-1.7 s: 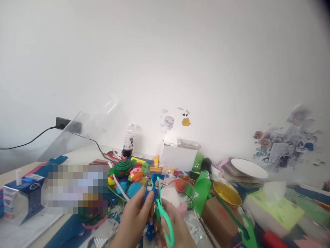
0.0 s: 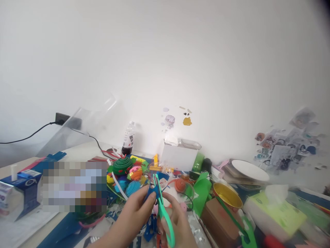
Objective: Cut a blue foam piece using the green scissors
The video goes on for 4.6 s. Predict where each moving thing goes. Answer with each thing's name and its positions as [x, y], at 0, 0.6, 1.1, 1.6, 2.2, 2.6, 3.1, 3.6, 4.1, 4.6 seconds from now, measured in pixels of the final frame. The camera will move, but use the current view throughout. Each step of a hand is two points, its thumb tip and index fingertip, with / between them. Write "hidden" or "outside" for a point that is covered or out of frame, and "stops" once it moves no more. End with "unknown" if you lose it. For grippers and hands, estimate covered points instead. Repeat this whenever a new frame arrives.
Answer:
blue foam piece: [154, 190] [154, 188] [156, 187] [154, 188] [154, 192] [157, 190] [156, 197] [157, 191] stops
left hand: [160, 191]/[154, 204] [158, 188]/[152, 200] [164, 194]/[157, 204] [160, 191]/[153, 204] [162, 193]/[152, 203] [164, 195]/[155, 203] [155, 201]/[149, 206] [156, 189]/[149, 203] [157, 193]/[149, 204] [158, 189]/[148, 202]
right hand: [159, 214]/[159, 195] [161, 214]/[160, 196] [163, 208]/[159, 195] [163, 215]/[159, 197] [161, 220]/[158, 197] [164, 211]/[161, 194] [161, 215]/[161, 191] [162, 216]/[158, 193] [163, 213]/[161, 189] unknown

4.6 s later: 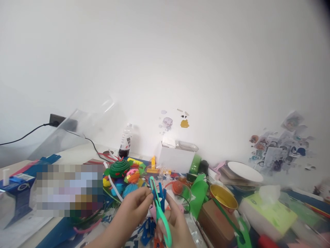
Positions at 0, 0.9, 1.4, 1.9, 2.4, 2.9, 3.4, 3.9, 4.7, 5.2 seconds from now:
green scissors: [159, 210] [159, 211] [161, 211] [162, 208] [161, 209] [160, 211] [161, 210] [166, 202] [187, 187] [170, 199]
blue foam piece: [154, 196] [153, 195] [154, 197] [156, 194] [154, 195] [153, 199] [154, 196] [154, 196] [156, 203] [158, 206]
left hand: [156, 192]/[146, 205] [151, 193]/[145, 206] [154, 196]/[145, 205] [157, 194]/[150, 210] [153, 195]/[146, 209] [154, 198]/[143, 206] [155, 195]/[146, 207] [154, 195]/[146, 208] [143, 199]/[140, 207] [157, 210]/[151, 220]

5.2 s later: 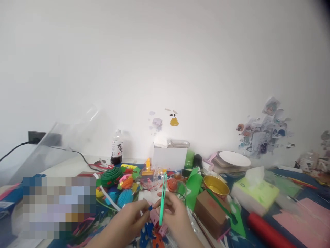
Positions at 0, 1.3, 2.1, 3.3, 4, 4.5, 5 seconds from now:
green scissors: [162, 198] [161, 201] [152, 215] [153, 217] [162, 202] [163, 201] [164, 200]
blue foam piece: [151, 208] [153, 210] [144, 199] [144, 200] [148, 205] [153, 213] [152, 204]
left hand: [150, 211]/[144, 222] [150, 207]/[147, 218] [145, 200]/[140, 212] [144, 201]/[138, 211] [146, 203]/[141, 213] [151, 211]/[149, 222] [152, 207]/[147, 220]
right hand: [155, 210]/[156, 196] [154, 213]/[153, 201] [149, 228]/[148, 222] [147, 229]/[147, 226] [153, 216]/[154, 204] [155, 214]/[156, 200] [154, 208]/[156, 200]

